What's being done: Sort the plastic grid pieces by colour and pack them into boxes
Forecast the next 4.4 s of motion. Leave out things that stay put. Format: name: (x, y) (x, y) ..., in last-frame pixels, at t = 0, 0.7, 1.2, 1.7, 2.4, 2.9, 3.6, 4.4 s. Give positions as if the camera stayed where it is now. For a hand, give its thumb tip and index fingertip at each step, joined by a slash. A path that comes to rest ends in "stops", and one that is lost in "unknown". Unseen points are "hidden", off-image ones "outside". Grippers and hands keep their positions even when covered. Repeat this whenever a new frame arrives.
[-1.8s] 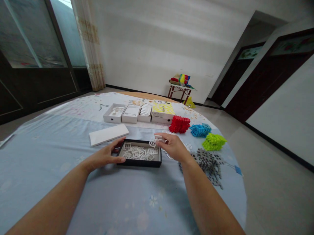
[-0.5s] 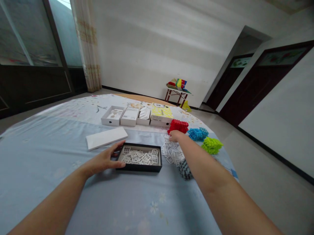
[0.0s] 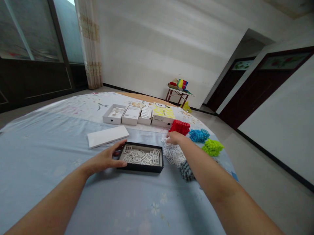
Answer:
black box tray: (141, 157) (141, 157) (141, 157) (141, 157) (137, 149) (141, 142) stops
white grid piece: (165, 140) (164, 139) (167, 138) (159, 144) stops
left hand: (126, 163)/(128, 140) (127, 162)/(128, 140) (127, 162)/(128, 140) (127, 161)/(128, 140) (129, 154)/(124, 138) (134, 149)/(125, 135) (173, 157)/(174, 150) (172, 159)/(173, 159)
right hand: (167, 143)/(167, 139) (166, 145)/(164, 142) (164, 141)/(161, 138) (160, 151)/(155, 145) (148, 185)/(143, 183) (153, 172)/(149, 170) (150, 186)/(148, 180) (170, 189)/(167, 187)

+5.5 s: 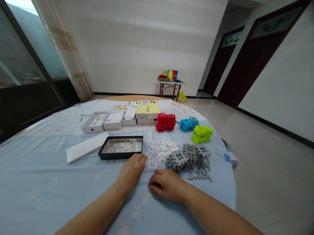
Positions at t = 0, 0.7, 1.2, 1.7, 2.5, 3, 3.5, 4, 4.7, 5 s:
few white grid pieces: hidden (142, 167) (142, 167) (143, 165) (146, 162) (139, 153) (120, 138) hidden hidden hidden
left hand: (143, 164)/(148, 161) (130, 147)/(129, 143) (137, 146)/(137, 143) (153, 169)/(151, 153) (148, 166)/(150, 161) (137, 153)/(140, 152) (123, 132)/(121, 131) (164, 155)/(161, 143) (160, 153)/(159, 147) (157, 149)/(158, 148)
right hand: (152, 189)/(150, 187) (151, 188)/(149, 188) (140, 190)/(141, 189) (142, 196)/(142, 192) stops

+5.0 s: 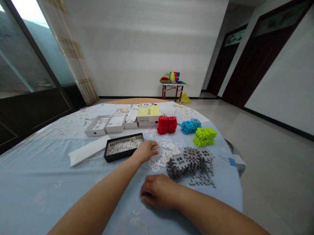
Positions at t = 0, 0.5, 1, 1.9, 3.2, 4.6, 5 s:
bunch of white grid pieces: (158, 149) (136, 133) (125, 141) hidden hidden hidden hidden
bunch of white grid pieces: hidden hidden hidden (168, 148) (163, 151) (129, 143) hidden
left hand: (158, 153)/(159, 151) (140, 135)/(139, 134) (122, 132)/(120, 135) (167, 150)/(170, 142) (161, 158)/(166, 150) (130, 139)/(129, 138) (130, 152)/(127, 153)

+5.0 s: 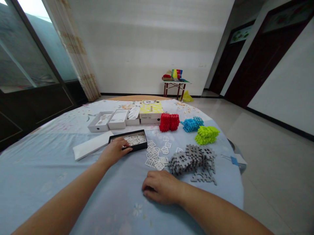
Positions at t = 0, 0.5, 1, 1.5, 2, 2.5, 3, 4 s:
few white grid pieces: hidden (151, 151) (152, 151) (154, 151) (151, 149) (127, 137) hidden hidden
left hand: (132, 148)/(129, 148) (137, 135)/(133, 132) (161, 158)/(159, 147) (154, 155)/(155, 151) (153, 150)/(153, 150) (131, 133)/(128, 135) (149, 160)/(151, 150) (150, 162)/(153, 158)

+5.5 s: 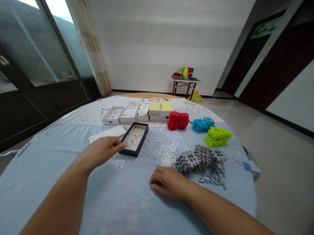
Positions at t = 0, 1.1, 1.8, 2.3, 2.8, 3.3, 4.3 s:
white grid piece: (120, 164) (128, 142) hidden hidden hidden hidden hidden
bunch of white grid pieces: hidden hidden hidden (175, 144) (164, 146) (164, 150) (163, 154)
left hand: (126, 145)/(120, 150) (130, 144)/(132, 142) (170, 144)/(173, 139) (176, 149)/(178, 143) (166, 151)/(163, 139) (166, 159)/(166, 146) (165, 160)/(164, 156)

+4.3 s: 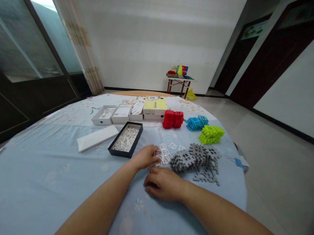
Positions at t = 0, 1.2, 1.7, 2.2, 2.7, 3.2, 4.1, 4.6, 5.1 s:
bunch of white grid pieces: (158, 154) (126, 140) hidden hidden hidden hidden hidden hidden hidden
few white grid pieces: hidden (149, 164) (149, 162) (156, 157) (158, 159) (158, 159) hidden hidden hidden
left hand: (160, 160)/(159, 157) (151, 157)/(152, 150) (149, 166)/(152, 159) (159, 163)/(158, 154) (160, 165)/(161, 157) (159, 167)/(159, 157) (127, 128)/(125, 125) (170, 144)/(174, 142) (170, 149)/(177, 151)

